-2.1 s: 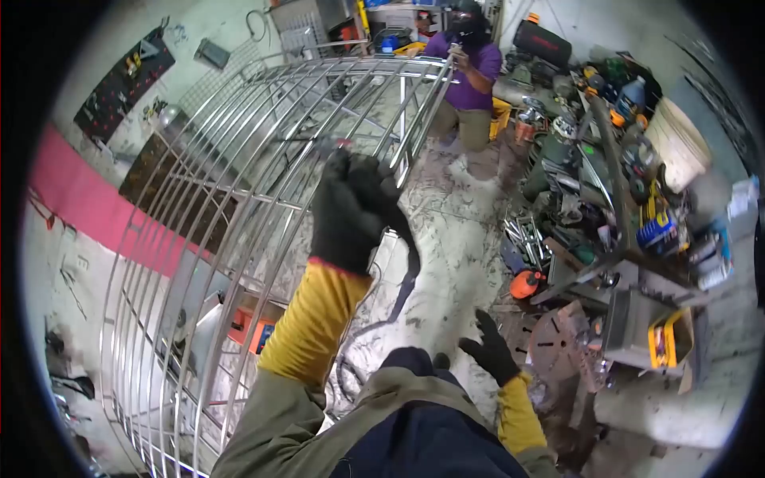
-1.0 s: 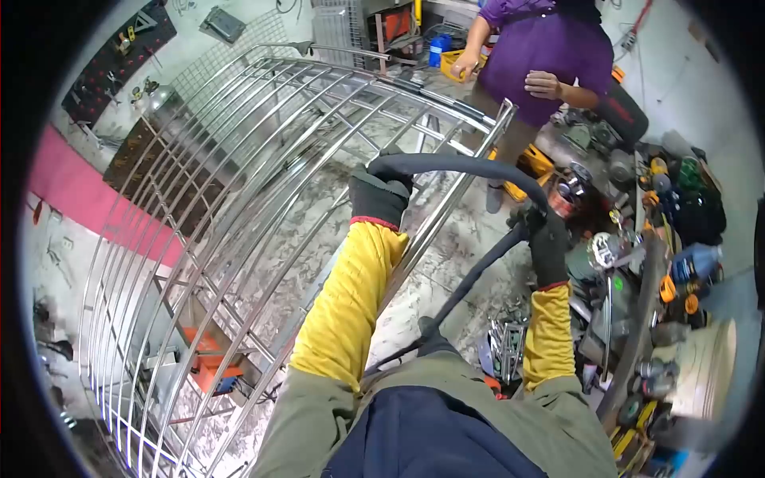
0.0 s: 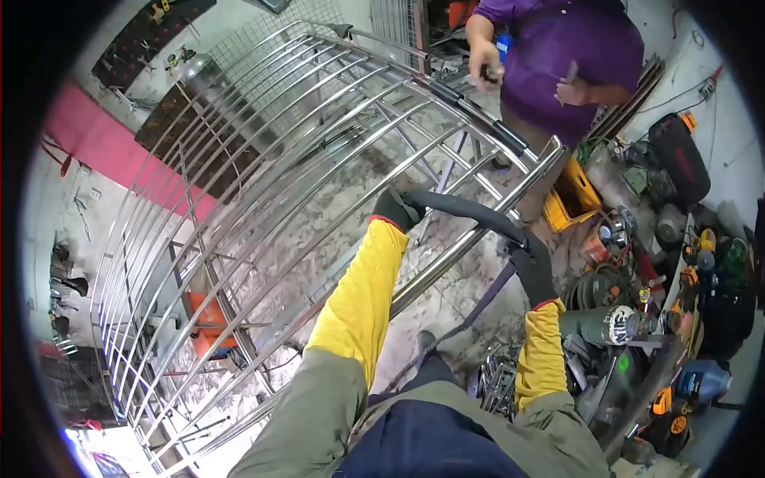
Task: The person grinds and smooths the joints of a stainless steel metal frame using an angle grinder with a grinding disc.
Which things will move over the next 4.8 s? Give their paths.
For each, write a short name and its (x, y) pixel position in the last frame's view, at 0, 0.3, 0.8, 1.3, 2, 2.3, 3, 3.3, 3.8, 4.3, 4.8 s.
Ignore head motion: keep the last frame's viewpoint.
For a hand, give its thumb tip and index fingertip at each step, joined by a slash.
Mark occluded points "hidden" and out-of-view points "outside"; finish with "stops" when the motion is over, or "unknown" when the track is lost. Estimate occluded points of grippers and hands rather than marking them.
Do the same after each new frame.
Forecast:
welding torch with black sleeved cable: (410, 198) (417, 198) (428, 165) hidden hidden hidden hidden hidden hidden hidden hidden
left hand: (419, 198)/(417, 198) (429, 203)/(430, 202) (445, 182)/(449, 177) (407, 419)/(412, 404) outside outside outside outside outside outside outside
right hand: (513, 250)/(510, 242) (508, 281)/(505, 269) (516, 289)/(513, 276) (529, 274)/(531, 261) (218, 448)/(212, 434) (220, 437)/(213, 418) (187, 472)/(178, 462) (186, 471)/(181, 460) outside/(164, 471) outside/(160, 467) (161, 461)/(163, 457)

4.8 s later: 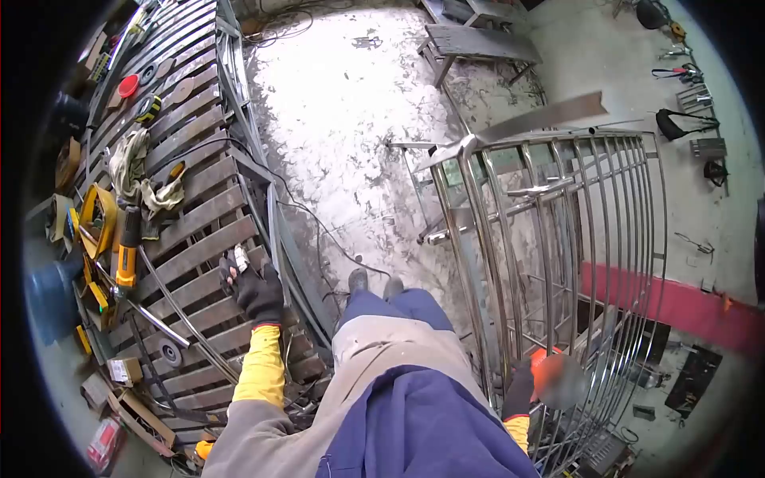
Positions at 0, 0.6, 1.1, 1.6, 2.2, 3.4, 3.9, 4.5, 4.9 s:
left hand: (265, 263)/(234, 248) (268, 271)/(237, 255) (366, 103)/(360, 100) (537, 153)/(536, 168) (495, 140)/(516, 159) (560, 147)/(545, 173) (561, 145)/(548, 169) (541, 210)/(536, 220) (540, 161)/(538, 175)
right hand: (523, 363)/(521, 357) (512, 307)/(513, 308) (520, 320)/(522, 320) (516, 364)/(520, 366) (427, 278)/(425, 299) (147, 319)/(127, 325) (160, 382)/(155, 386) (222, 467)/(233, 461) (230, 442)/(223, 442)

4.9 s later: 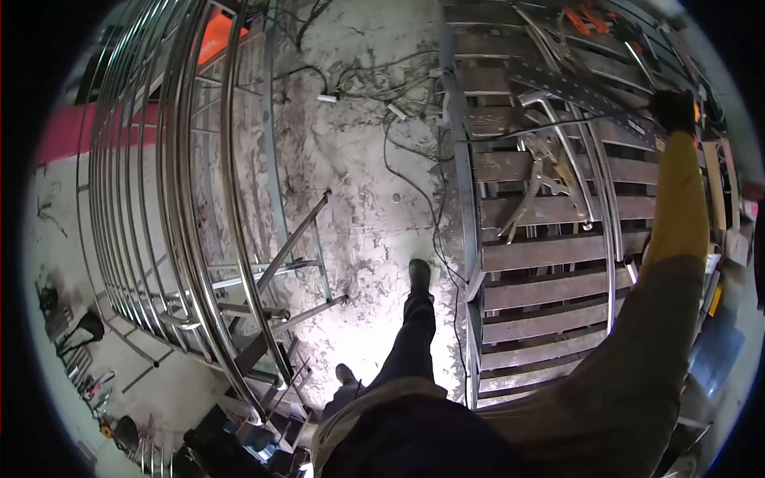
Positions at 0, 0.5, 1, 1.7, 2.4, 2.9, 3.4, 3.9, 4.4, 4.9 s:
orange angle grinder with brown disc: (690, 114) (725, 124) hidden outside outside outside outside (274, 476) (235, 445) (243, 449)
left hand: (204, 435)/(197, 406) (212, 447)/(195, 426) (230, 456)/(207, 445) outside outside/(361, 473) outside/(348, 473) (339, 474)/(328, 464) (302, 468)/(302, 456) (261, 439)/(259, 432) (262, 449)/(264, 436)
right hand: (654, 96)/(662, 102) (714, 192)/(698, 132) outside outside outside (344, 476)/(346, 467) outside/(325, 474) (302, 471)/(298, 453) (400, 441)/(405, 432) unknown

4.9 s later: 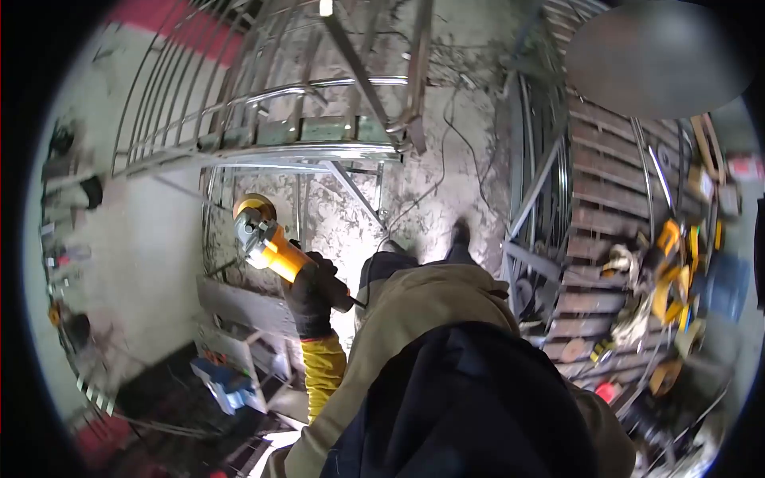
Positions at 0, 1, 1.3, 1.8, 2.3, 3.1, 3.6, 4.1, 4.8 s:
orange angle grinder with brown disc: (279, 252) (368, 288) (404, 294) (441, 268) (471, 227) (449, 69) (455, 46) (441, 50) (436, 61)
left hand: (305, 265)/(312, 255) (386, 271)/(366, 268) (414, 273)/(396, 277) (454, 249)/(427, 258) (482, 190)/(456, 215) (485, 32)/(439, 65) outside/(434, 33) (436, 5)/(421, 38) (436, 12)/(418, 50)

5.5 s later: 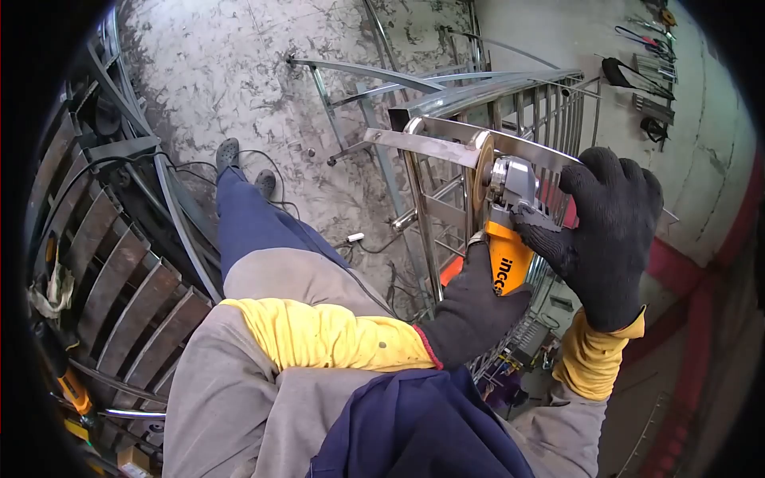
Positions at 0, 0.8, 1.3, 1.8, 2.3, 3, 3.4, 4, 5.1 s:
orange angle grinder with brown disc: (509, 241) (509, 242) (509, 240) (408, 162) (239, 26) outside (289, 0) hidden outside
left hand: (526, 290)/(490, 245) (528, 293)/(491, 253) (528, 294)/(489, 252) (463, 218)/(422, 171) (260, 18)/(266, 25) (337, 2)/(336, 2) (307, 8)/(308, 8) outside outside
right hand: (523, 214)/(576, 182) (522, 222)/(569, 180) (524, 220)/(565, 173) (578, 284)/(618, 245) (469, 227)/(491, 209) (466, 218)/(484, 208) (464, 216)/(480, 212) (465, 221)/(482, 216) (218, 167)/(236, 169)

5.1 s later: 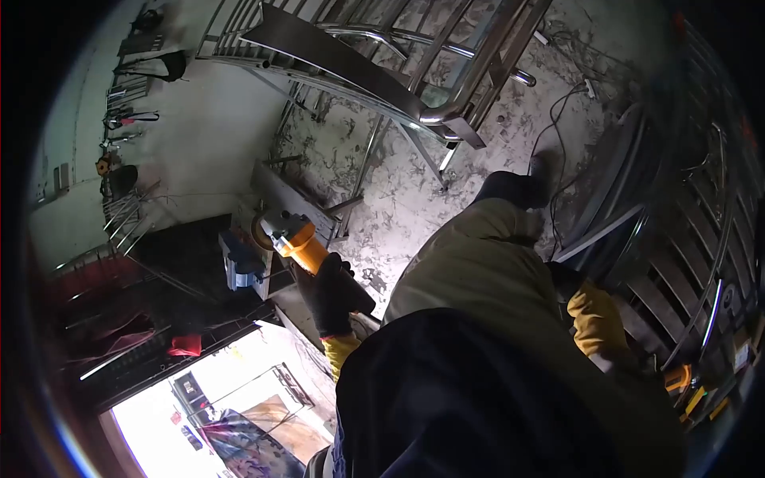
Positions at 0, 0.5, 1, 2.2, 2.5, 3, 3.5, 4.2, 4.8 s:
orange angle grinder with brown disc: (305, 247) (334, 242) (380, 222) (394, 185) stops
left hand: (334, 257)/(318, 249) (363, 260)/(337, 246) (377, 240)/(353, 203) (383, 209)/(370, 171) (383, 208)/(371, 172) (385, 209)/(369, 171) (386, 209)/(373, 174) (383, 209)/(367, 173) (385, 210)/(365, 170)
right hand: (550, 238)/(547, 223) (524, 267)/(522, 249) (440, 192)/(433, 178) (441, 174)/(432, 143) (439, 171)/(430, 137) (441, 172)/(429, 141) (439, 173)/(430, 138) (438, 169)/(429, 146) (441, 165)/(429, 139)

